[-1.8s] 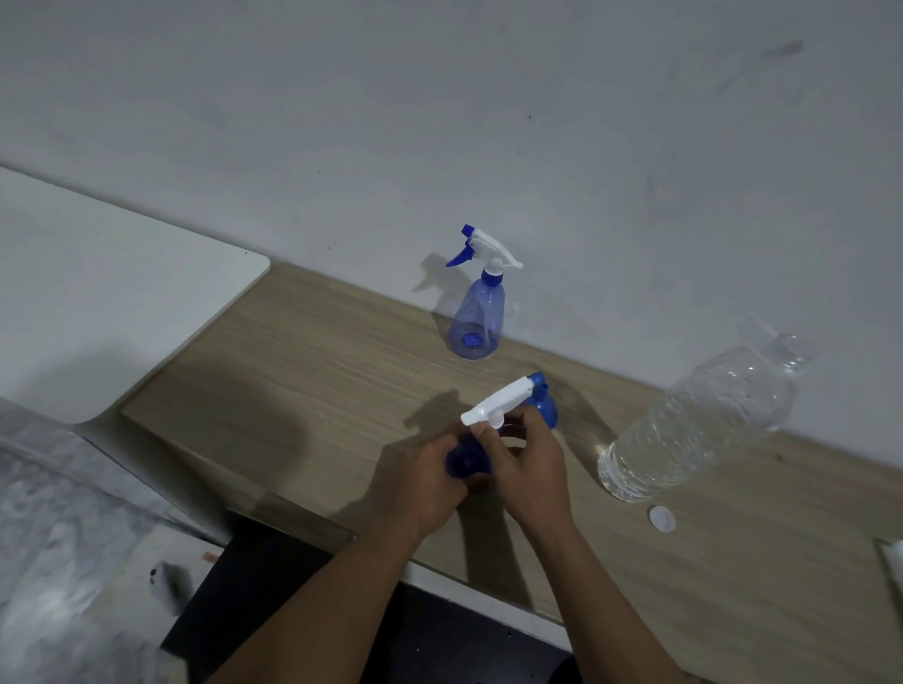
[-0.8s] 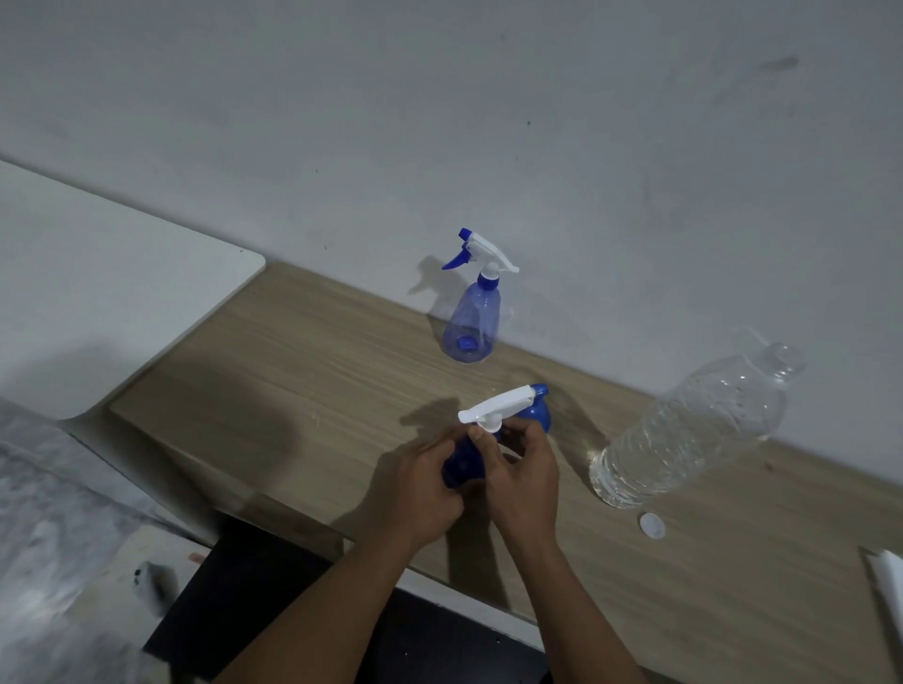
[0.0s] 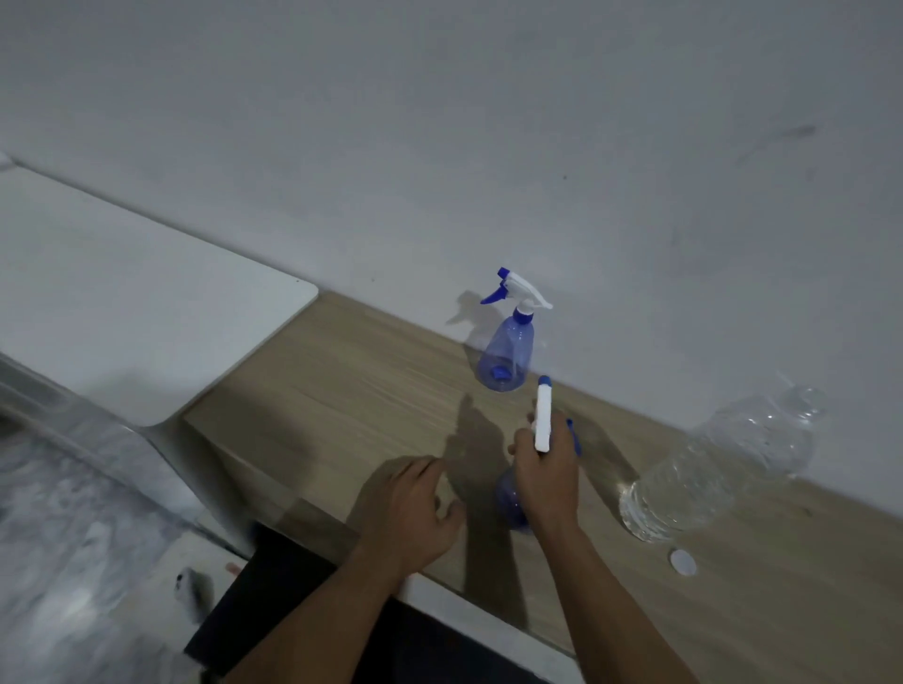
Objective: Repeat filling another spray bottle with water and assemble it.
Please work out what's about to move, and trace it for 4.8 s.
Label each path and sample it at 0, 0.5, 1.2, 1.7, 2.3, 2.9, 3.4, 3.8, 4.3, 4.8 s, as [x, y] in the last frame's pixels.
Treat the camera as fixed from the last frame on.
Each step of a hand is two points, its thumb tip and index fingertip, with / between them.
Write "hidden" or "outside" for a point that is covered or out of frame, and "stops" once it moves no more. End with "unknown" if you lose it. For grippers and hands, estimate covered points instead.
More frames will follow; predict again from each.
round blue spray bottle: [531, 465] [433, 552] [439, 580] [446, 597] [444, 558] [428, 416] [426, 354] [434, 334] [443, 329] [440, 324]
left hand: [461, 506]/[446, 468] [348, 448]/[331, 419] [324, 463]/[313, 428] [316, 470]/[308, 432] [335, 483]/[331, 437] [406, 471]/[400, 413] [412, 371]/[422, 349] [428, 345]/[434, 323] [436, 334]/[439, 313] [414, 358]/[419, 351]
right hand: [525, 437]/[523, 432] [396, 469]/[397, 487] [382, 486]/[401, 503] [381, 500]/[411, 507] [410, 482]/[419, 493] [424, 364]/[421, 350] [436, 307]/[433, 282] [440, 298]/[441, 274] [448, 305]/[460, 274] [478, 333]/[479, 328]

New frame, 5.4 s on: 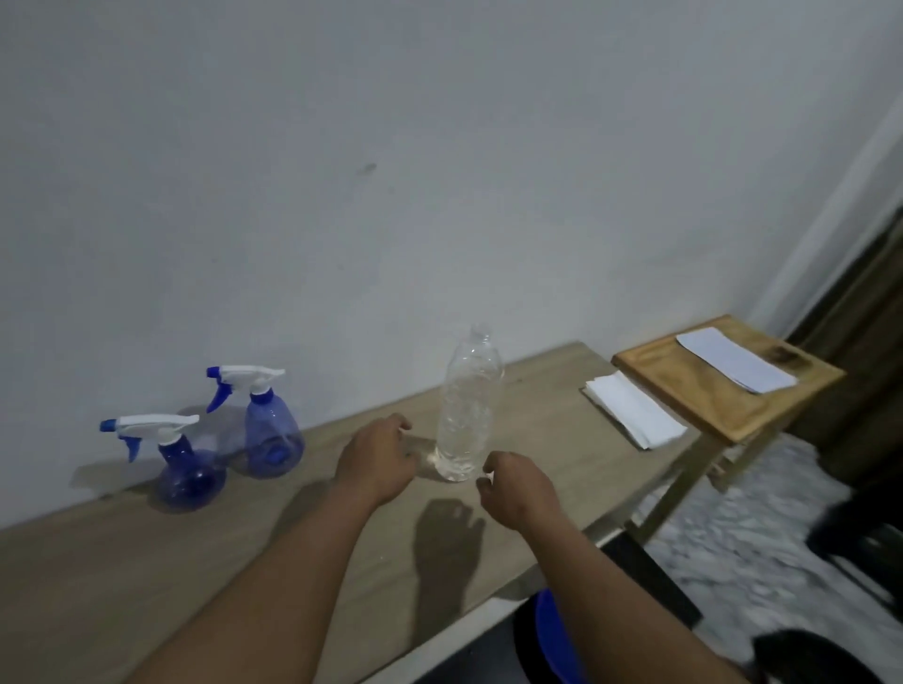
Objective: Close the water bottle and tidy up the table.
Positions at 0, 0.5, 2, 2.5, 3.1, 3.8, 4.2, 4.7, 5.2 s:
large clear water bottle: [468, 405] [473, 399] [475, 399] [476, 402] [473, 401] [459, 390] [423, 364] [406, 349] [410, 370]
white bottle cap: [487, 477] [494, 466] [483, 327] [485, 329] [478, 332] [454, 324] [417, 298] [403, 288] [401, 292]
blue funnel: [371, 469] [371, 469] [371, 469] [371, 469] [371, 469] [382, 460] [372, 437] [357, 418] [360, 410]
left hand: [413, 456]/[409, 429] [493, 429]/[449, 396] [514, 398]/[449, 371] [514, 400]/[452, 372] [513, 400]/[448, 372] [413, 468]/[359, 447] [385, 445]/[361, 434] [368, 431]/[335, 415] [376, 426]/[361, 417]
right hand: [481, 474]/[488, 467] [499, 475]/[493, 457] [475, 333]/[489, 322] [473, 331]/[498, 329] [476, 332]/[478, 327] [452, 428]/[467, 392] [416, 398]/[433, 366] [393, 384]/[415, 352] [431, 400]/[444, 377]

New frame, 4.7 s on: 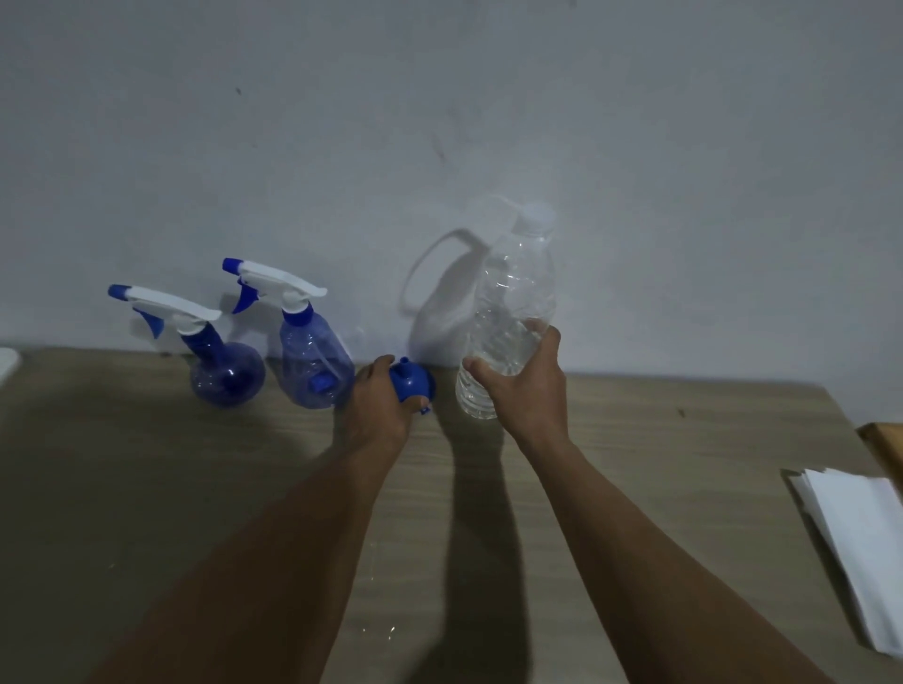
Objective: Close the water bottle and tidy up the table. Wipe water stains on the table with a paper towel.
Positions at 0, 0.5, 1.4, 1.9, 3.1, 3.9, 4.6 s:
white paper towel sheet: [865, 553] [865, 553] [865, 553] [865, 553] outside outside [598, 450]
white paper towel sheet: hidden hidden hidden hidden hidden [825, 562] [794, 437]
left hand: [424, 400]/[394, 361] [423, 407]/[412, 385] [841, 538]/[835, 501] [841, 547]/[863, 536] outside outside [528, 451]/[500, 460]
right hand: [466, 360]/[521, 322] [513, 405]/[551, 375] outside outside outside outside [743, 521]/[714, 514]

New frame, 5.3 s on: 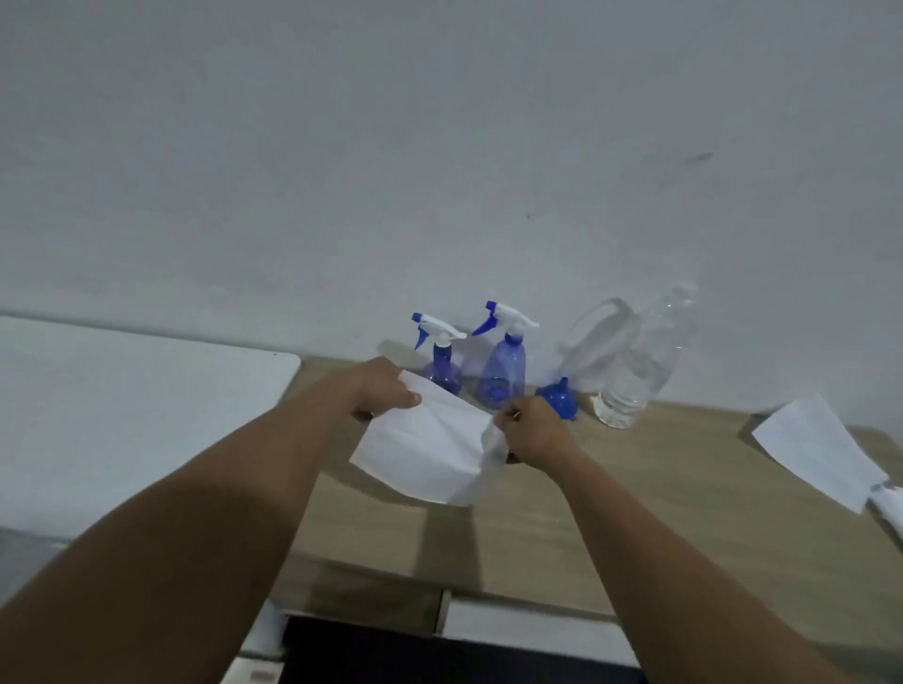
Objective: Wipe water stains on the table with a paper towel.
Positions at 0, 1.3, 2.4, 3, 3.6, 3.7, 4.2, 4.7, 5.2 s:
white paper towel sheet: [430, 444] [375, 455] [529, 465] [593, 481] [545, 520] [532, 525] [419, 513] [378, 506] [478, 539]
left hand: [420, 397]/[404, 395] [366, 433]/[371, 406] [523, 453]/[520, 422] [595, 482]/[582, 458] [536, 533]/[537, 500] [518, 537]/[524, 503] [397, 529]/[409, 489] [359, 533]/[367, 487] [444, 564]/[437, 522]
right hand: [501, 418]/[504, 434] [376, 448]/[395, 418] [541, 459]/[553, 432] [620, 492]/[615, 470] [553, 538]/[568, 514] [534, 544]/[557, 522] [404, 527]/[453, 503] [358, 538]/[383, 500] [489, 595]/[485, 542]

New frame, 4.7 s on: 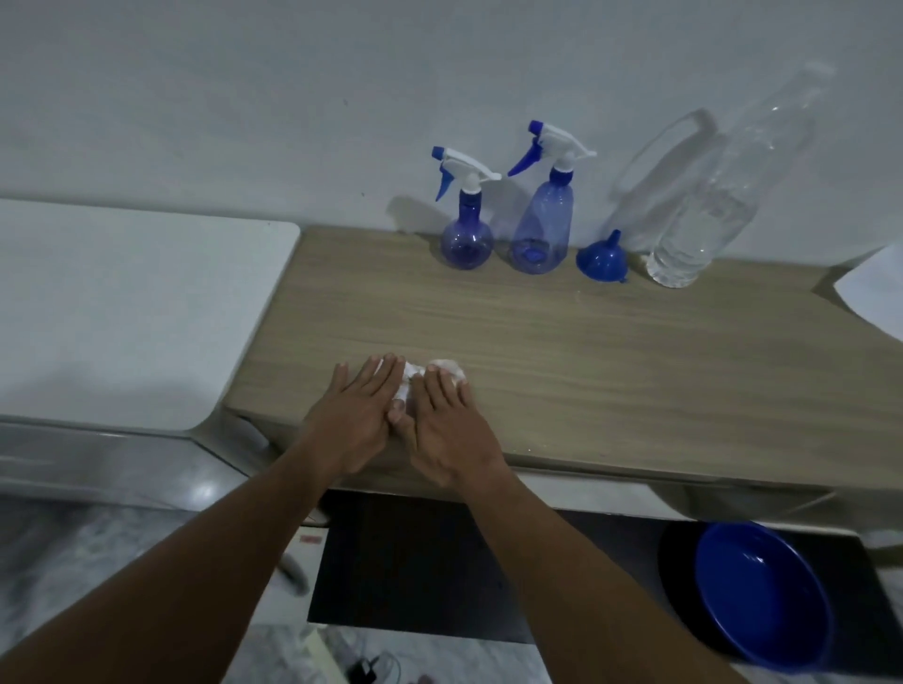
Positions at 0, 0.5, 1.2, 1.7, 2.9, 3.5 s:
white paper towel sheet: [413, 378] [533, 407] [791, 417] [839, 455] outside outside
left hand: [396, 406]/[400, 359] [495, 433]/[481, 393] [703, 435]/[678, 389] [752, 467]/[760, 420] outside outside
right hand: [397, 409]/[419, 371] [553, 460]/[538, 409] [804, 464]/[758, 412] [850, 498]/[819, 466] outside outside

